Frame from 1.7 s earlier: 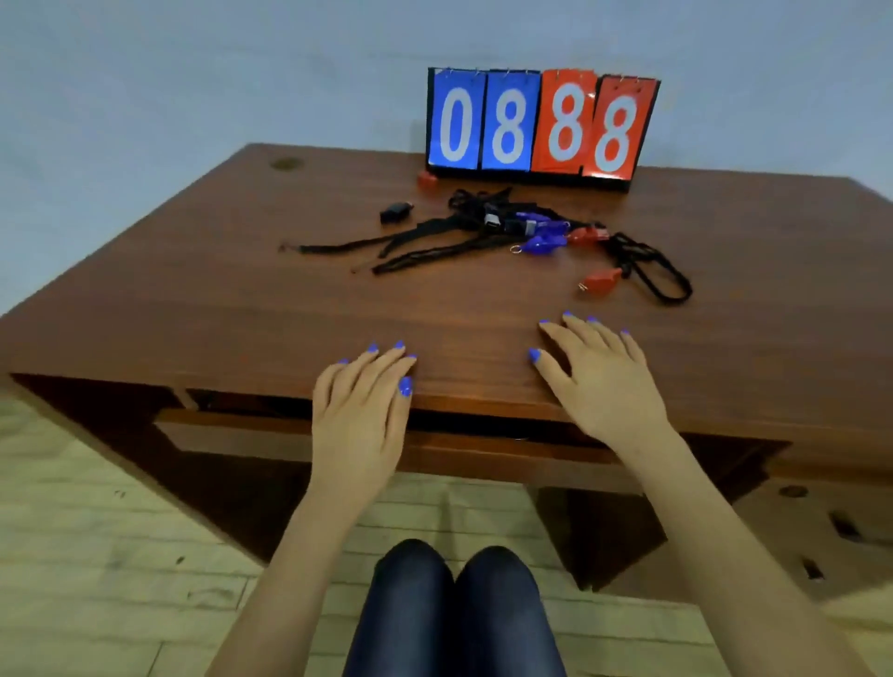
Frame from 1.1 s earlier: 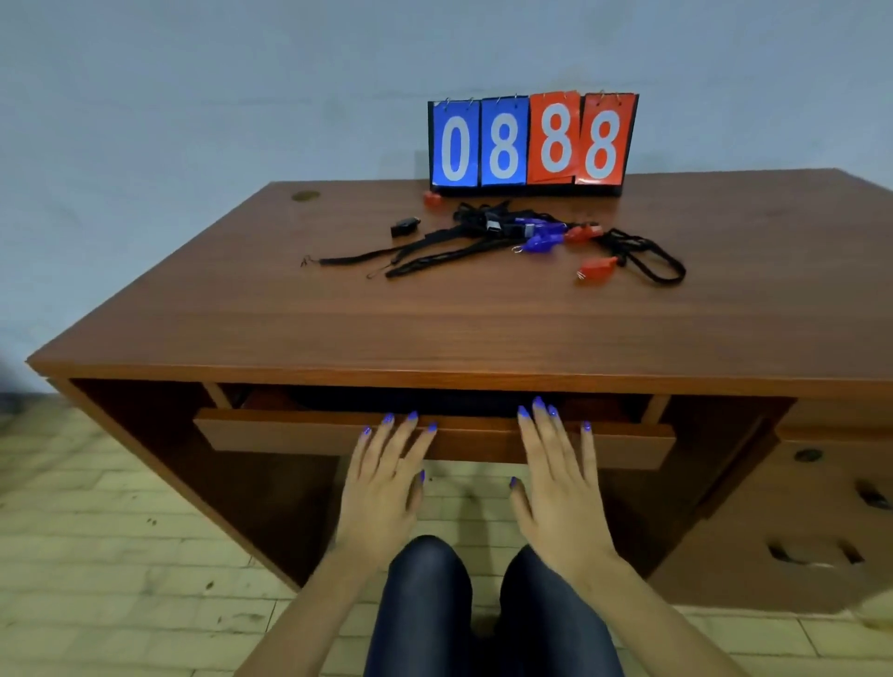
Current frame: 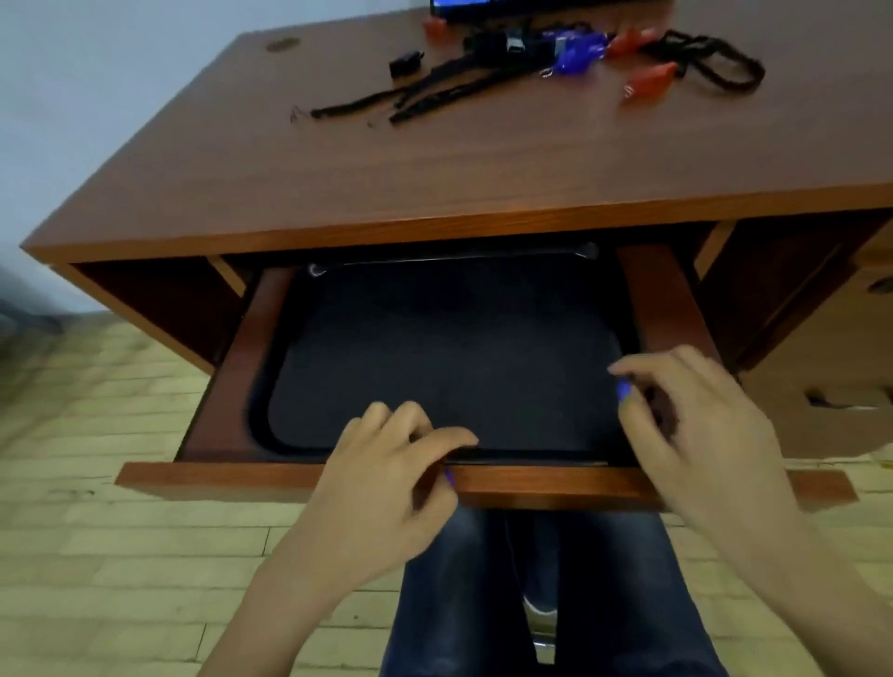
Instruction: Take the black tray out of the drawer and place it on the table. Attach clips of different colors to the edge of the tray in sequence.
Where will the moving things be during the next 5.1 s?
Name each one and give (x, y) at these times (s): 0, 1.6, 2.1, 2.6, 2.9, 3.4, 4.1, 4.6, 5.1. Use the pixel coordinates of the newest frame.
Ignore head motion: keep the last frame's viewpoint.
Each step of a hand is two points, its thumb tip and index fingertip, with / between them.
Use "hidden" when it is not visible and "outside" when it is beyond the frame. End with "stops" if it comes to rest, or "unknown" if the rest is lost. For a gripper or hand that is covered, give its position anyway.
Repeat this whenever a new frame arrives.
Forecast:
wooden sliding drawer: (474, 419) (516, 264) (516, 264) (516, 264) (516, 264) (516, 264) (516, 264) (474, 373) (461, 328)
black plastic tray: (446, 356) (144, 333) (568, 203) (593, 187) (584, 176) (553, 145) (542, 117) (553, 114) (553, 114)
right hand: (621, 392)/(602, 368) (430, 295)/(386, 263) (843, 156)/(849, 116) (852, 179)/(856, 159) (819, 181)/(841, 144) (703, 128)/(686, 180) (653, 118)/(672, 77) (478, 522)/(441, 434) (480, 400)/(481, 275)

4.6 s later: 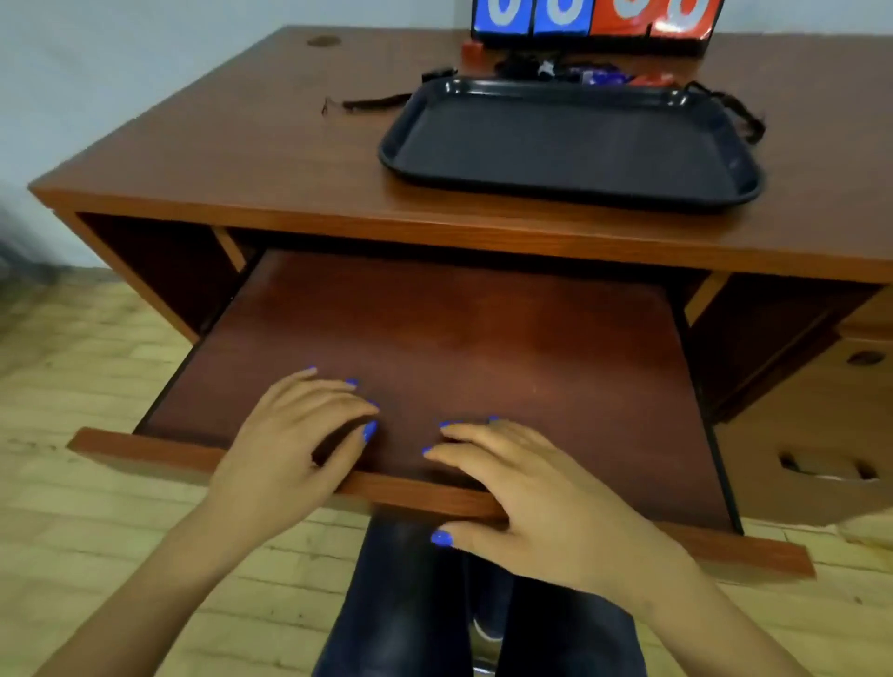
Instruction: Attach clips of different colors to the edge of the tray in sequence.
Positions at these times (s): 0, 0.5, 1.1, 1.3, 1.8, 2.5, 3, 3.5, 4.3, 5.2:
wooden sliding drawer: (453, 377) (450, 332) (464, 312) (461, 318) (461, 318) (461, 318) hidden hidden hidden hidden
black plastic tray: (572, 142) (572, 142) (572, 142) (572, 142) (572, 142) (572, 142) (547, 162) (552, 176) (551, 153) (555, 133)
red whistle-shaped clip: (652, 81) (652, 81) (652, 81) (652, 81) (652, 81) (652, 81) (652, 81) (652, 81) (652, 81) (673, 49)
left hand: (370, 428)/(378, 414) (411, 321)/(392, 251) (404, 250)/(373, 206) (394, 251)/(369, 208) (362, 256)/(369, 200) (420, 35)/(432, 29) (477, 83)/(474, 73) (473, 84)/(473, 97) (472, 81)/(473, 97) (480, 73)/(479, 83)
right hand: (433, 525)/(411, 431) (456, 405)/(475, 282) (500, 296)/(556, 211) (500, 288)/(555, 216) (528, 265)/(549, 216) (611, 72)/(582, 66) (601, 65)/(592, 66) (630, 105)/(611, 119) (638, 74)/(640, 51) (688, 22)/(692, 12)

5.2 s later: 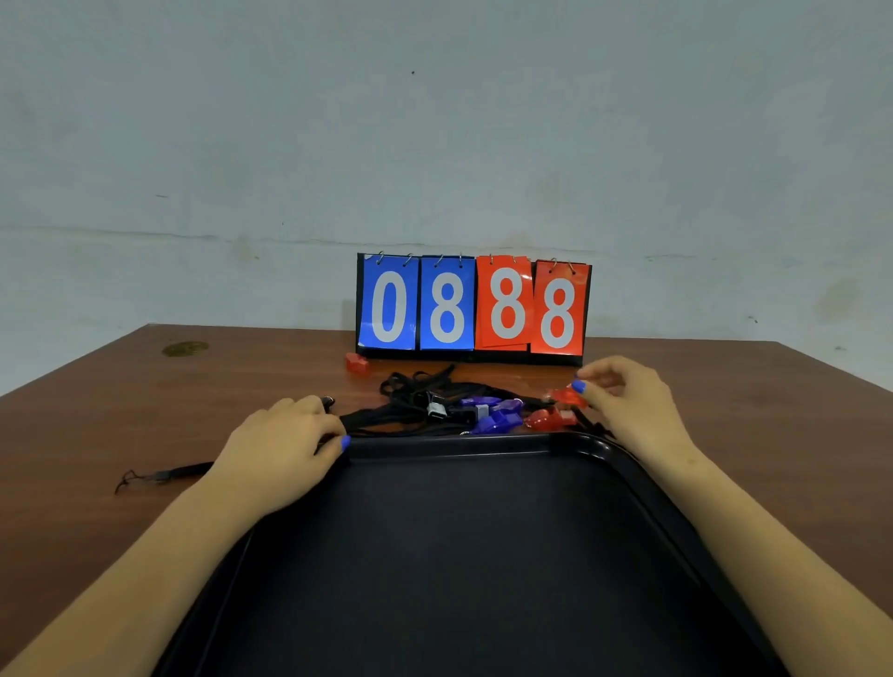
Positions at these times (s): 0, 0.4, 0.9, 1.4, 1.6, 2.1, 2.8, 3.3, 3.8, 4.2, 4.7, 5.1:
red whistle-shaped clip: (565, 398) (469, 446) (352, 464) (295, 483) (291, 481) (290, 481) (293, 487) (303, 487) stops
black whistle-shaped clip: (326, 403) (326, 403) (326, 403) (326, 403) (326, 403) (326, 403) (326, 403) (326, 403) (326, 403) (312, 414) (331, 359) (431, 425)
left hand: (355, 428)/(357, 428) (471, 482)/(480, 438) (361, 445)/(370, 449) (308, 450)/(293, 472) (313, 443)/(292, 462) (295, 431)/(302, 433) (321, 470)/(297, 466) (329, 461)/(295, 458) (311, 401)/(321, 383) (311, 418)/(314, 400) (302, 351)/(309, 340) (411, 408)/(422, 394)
right hand: (574, 378)/(574, 367) (453, 458)/(434, 435) (455, 492)/(436, 459) (461, 501)/(440, 476) (461, 503)/(440, 478) (462, 508)/(442, 482) (459, 513)/(440, 485) (459, 517)/(440, 490) (462, 512)/(441, 486) (461, 511)/(441, 486) (455, 496)/(434, 406) (435, 486)/(429, 399)

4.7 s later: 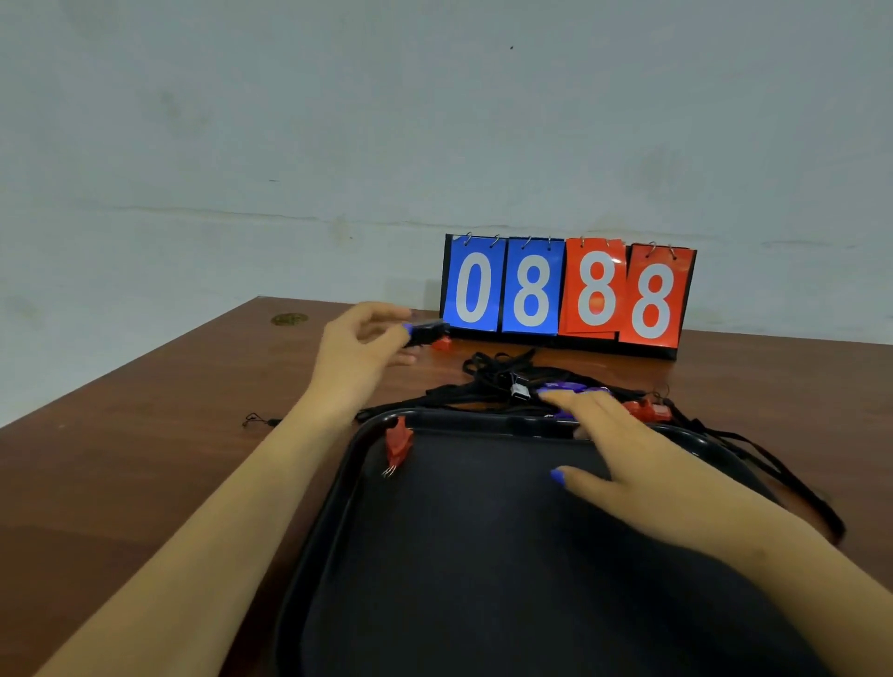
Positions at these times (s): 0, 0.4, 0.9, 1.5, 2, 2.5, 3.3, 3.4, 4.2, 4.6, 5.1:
black whistle-shaped clip: (426, 334) (530, 403) (528, 435) (442, 409) (442, 444) (438, 450) stops
left hand: (401, 324)/(409, 314) (506, 383)/(519, 371) (481, 351)/(489, 366) (411, 389)/(419, 392) (407, 401)/(413, 408) (406, 405)/(414, 413) (407, 404)/(415, 407) (408, 405)/(414, 407) (408, 404)/(414, 407) (407, 404)/(413, 411) (412, 398)/(417, 403)
right hand: (543, 475)/(525, 385) (529, 460)/(529, 375) (540, 447)/(528, 418) (454, 402)/(455, 396) (426, 441)/(435, 405) (422, 465)/(431, 419) (433, 454)/(431, 414) (435, 453)/(428, 411) (425, 455)/(423, 401) (525, 396)/(520, 372) (560, 403)/(585, 384)

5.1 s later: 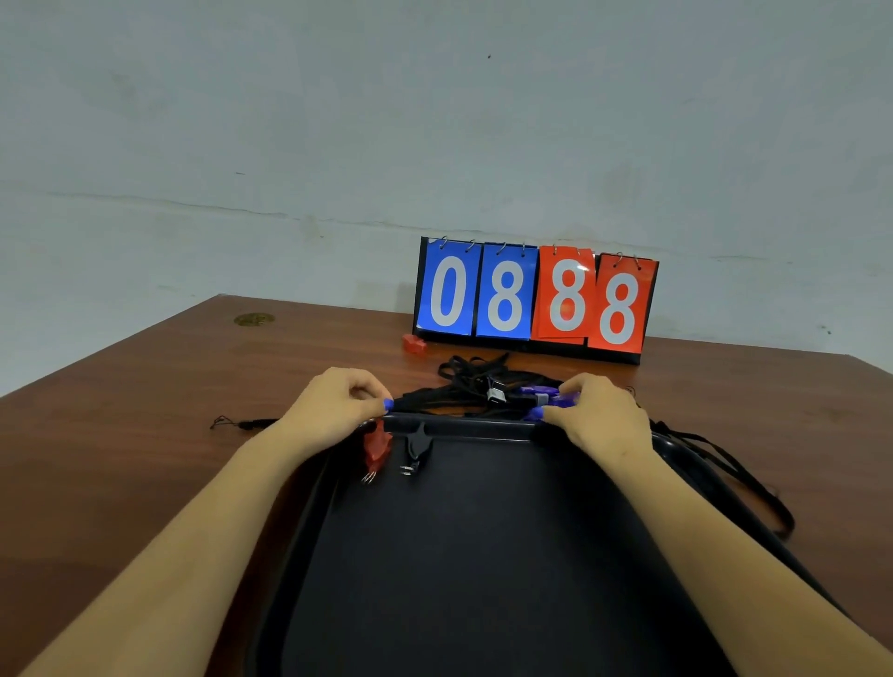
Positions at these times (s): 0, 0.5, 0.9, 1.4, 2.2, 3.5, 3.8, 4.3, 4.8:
blue whistle-shaped clip: (558, 405) (505, 380) (491, 396) (488, 384) (471, 445) (462, 456) (455, 448) (459, 445) (463, 443)
left hand: (390, 401)/(396, 407) (488, 407)/(483, 342) (480, 412)/(491, 375) (473, 395)/(475, 341) (417, 401)/(423, 409) (394, 377)/(407, 389) (411, 401)/(418, 417) (433, 429)/(417, 425) (430, 425)/(418, 417)
right hand: (536, 406)/(559, 388) (505, 366)/(509, 338) (486, 364)/(479, 357) (465, 403)/(469, 336) (446, 465)/(450, 405) (452, 437)/(446, 410) (442, 457)/(444, 430) (438, 451)/(447, 426) (436, 449)/(445, 415)

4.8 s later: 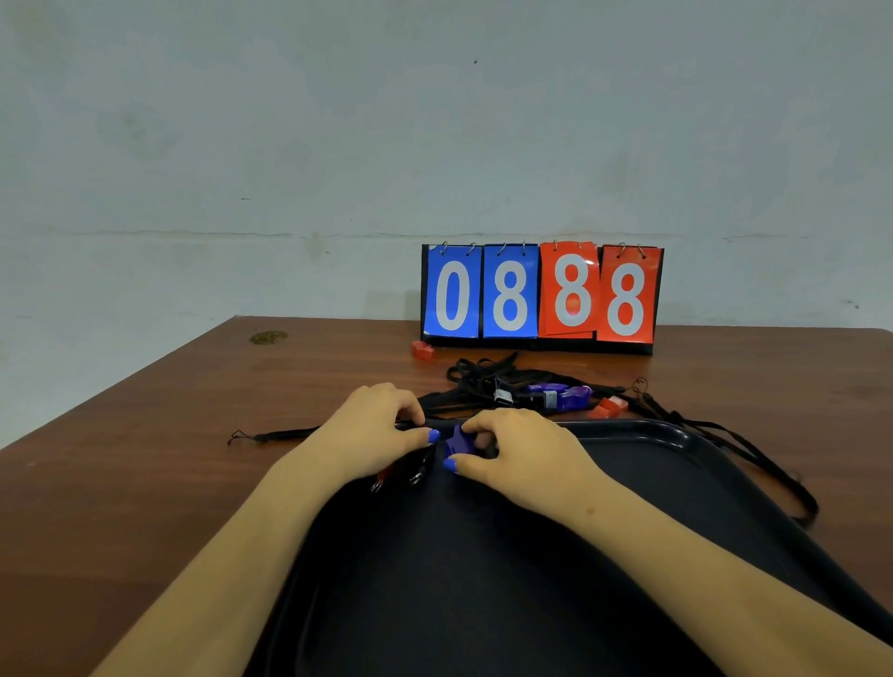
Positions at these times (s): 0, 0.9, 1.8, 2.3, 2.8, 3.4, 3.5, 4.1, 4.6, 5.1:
left hand: (438, 429)/(426, 422) (413, 403)/(422, 412) (399, 432)/(411, 433) (396, 423)/(408, 424) (391, 418)/(405, 415) (398, 383)/(406, 390) (398, 380)/(408, 387) (435, 423)/(427, 417) (433, 424)/(430, 412) (431, 425)/(444, 421)
right hand: (443, 453)/(452, 418) (479, 424)/(483, 380) (433, 466)/(428, 423) (416, 478)/(393, 441) (420, 480)/(399, 442) (423, 462)/(407, 401) (440, 449)/(434, 391) (451, 467)/(440, 416) (454, 465)/(444, 415) (499, 411)/(497, 383)

